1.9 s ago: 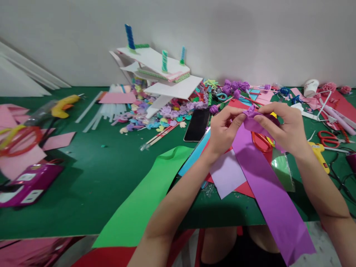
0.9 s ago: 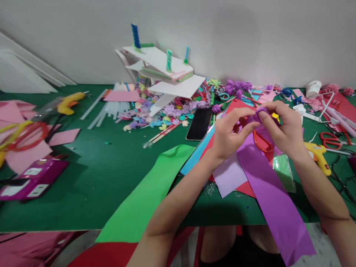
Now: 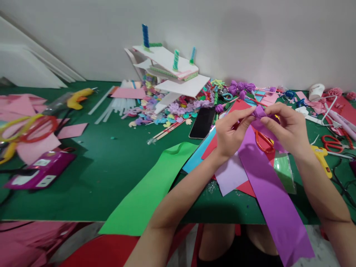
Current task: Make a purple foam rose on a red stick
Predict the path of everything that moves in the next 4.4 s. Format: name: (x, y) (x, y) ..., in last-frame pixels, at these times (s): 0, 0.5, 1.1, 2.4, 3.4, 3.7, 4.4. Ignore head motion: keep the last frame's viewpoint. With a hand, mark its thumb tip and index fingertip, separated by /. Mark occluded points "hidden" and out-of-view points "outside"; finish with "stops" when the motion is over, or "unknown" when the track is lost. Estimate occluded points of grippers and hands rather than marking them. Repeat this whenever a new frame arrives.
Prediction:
left hand: (253, 119)/(258, 111) (251, 117)/(256, 111) (252, 118)/(253, 109) (261, 125)/(260, 116) (257, 123)/(257, 122) (258, 126)/(258, 126) (253, 113)/(247, 115)
right hand: (258, 120)/(258, 117) (263, 120)/(260, 117) (264, 120)/(271, 115) (269, 121)/(269, 115) (266, 121)/(263, 122) (266, 123)/(267, 123) (266, 124)/(265, 121)

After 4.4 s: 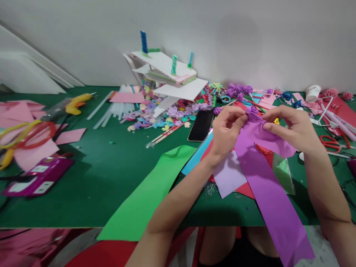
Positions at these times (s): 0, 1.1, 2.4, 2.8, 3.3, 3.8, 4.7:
left hand: (249, 116)/(244, 117) (247, 122)/(242, 119) (249, 131)/(239, 118) (247, 129)/(243, 124) (245, 122)/(245, 121) stops
right hand: (263, 126)/(261, 123) (260, 129)/(259, 129) (263, 128)/(261, 124) (263, 126)/(260, 124) (256, 132)/(259, 130) (261, 132)/(263, 125) (261, 129)/(262, 127)

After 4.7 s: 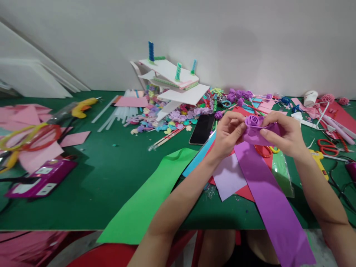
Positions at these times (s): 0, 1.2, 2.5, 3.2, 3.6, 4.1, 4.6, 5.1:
left hand: (246, 126)/(243, 124) (242, 122)/(241, 121) (244, 125)/(245, 123) (243, 125)/(246, 128) (246, 123)/(242, 118) (248, 123)/(246, 122) (258, 136)/(246, 121) (246, 121)/(243, 119)
right hand: (259, 132)/(261, 130) (259, 130)/(259, 124) (256, 131)/(259, 132) (262, 129)/(259, 129) (264, 130)/(264, 126) (267, 128)/(266, 128) (267, 124)/(268, 126) (263, 126)/(263, 128)

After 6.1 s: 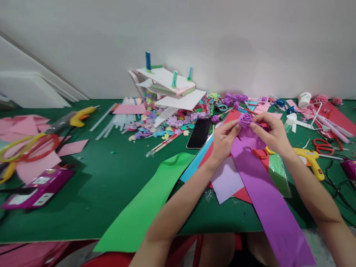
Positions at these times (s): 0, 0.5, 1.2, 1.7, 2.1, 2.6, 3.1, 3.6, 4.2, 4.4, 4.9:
left hand: (242, 125)/(245, 124) (240, 121)/(236, 124) (241, 124)/(241, 123) (241, 124)/(246, 128) (239, 121)/(243, 126) (241, 123)/(240, 124) (243, 127)/(240, 126) (249, 131)/(241, 131) (235, 121)/(237, 130) (237, 123)/(238, 128) (249, 137)/(243, 125)
right hand: (249, 125)/(250, 127) (254, 124)/(252, 126) (255, 129)/(254, 129) (254, 124)/(255, 124) (253, 127)/(255, 126) (256, 124)/(256, 125) (252, 128)/(257, 125) (254, 126)/(258, 121) (254, 128)/(254, 125) stops

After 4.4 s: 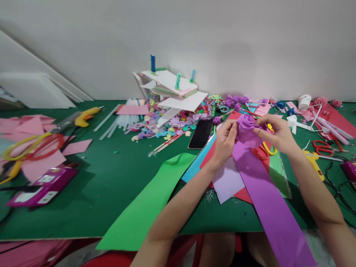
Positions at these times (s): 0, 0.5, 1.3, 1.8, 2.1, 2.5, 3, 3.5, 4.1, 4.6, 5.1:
left hand: (238, 123)/(239, 128) (250, 137)/(244, 126) (237, 124)/(235, 123) (237, 121)/(235, 127) (248, 130)/(237, 126) (247, 128)/(238, 128) (241, 124)/(237, 130) (237, 124)/(237, 127) (238, 122)/(236, 126) (239, 122)/(237, 126) (241, 124)/(240, 126)
right hand: (252, 130)/(254, 129) (254, 127)/(255, 127) (252, 128)/(253, 132) (250, 129)/(251, 131) (248, 131)/(251, 131) (252, 129)/(254, 129) (251, 135)/(253, 129) (256, 130)/(256, 129) (256, 126)/(254, 120) (255, 130)/(246, 128) (252, 128)/(252, 130)

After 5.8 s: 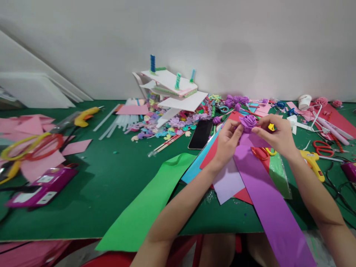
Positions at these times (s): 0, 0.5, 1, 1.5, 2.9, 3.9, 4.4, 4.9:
purple foam rose on a red stick: (249, 125) (246, 123) (247, 124) (248, 124) (248, 122) (246, 122) (252, 130) (246, 133)
left hand: (244, 126)/(241, 131) (241, 124)/(238, 128) (242, 123)/(241, 126) (236, 122)/(240, 126) (242, 125)/(241, 122) (239, 125)/(237, 124) (248, 132)/(245, 131) (248, 132)/(241, 132)
right hand: (252, 128)/(256, 128) (256, 130)/(259, 130) (256, 128)/(256, 127) (256, 126)/(258, 125) (253, 128)/(256, 128) (264, 118)/(261, 118) (266, 116)/(260, 114) (259, 122)/(254, 121)

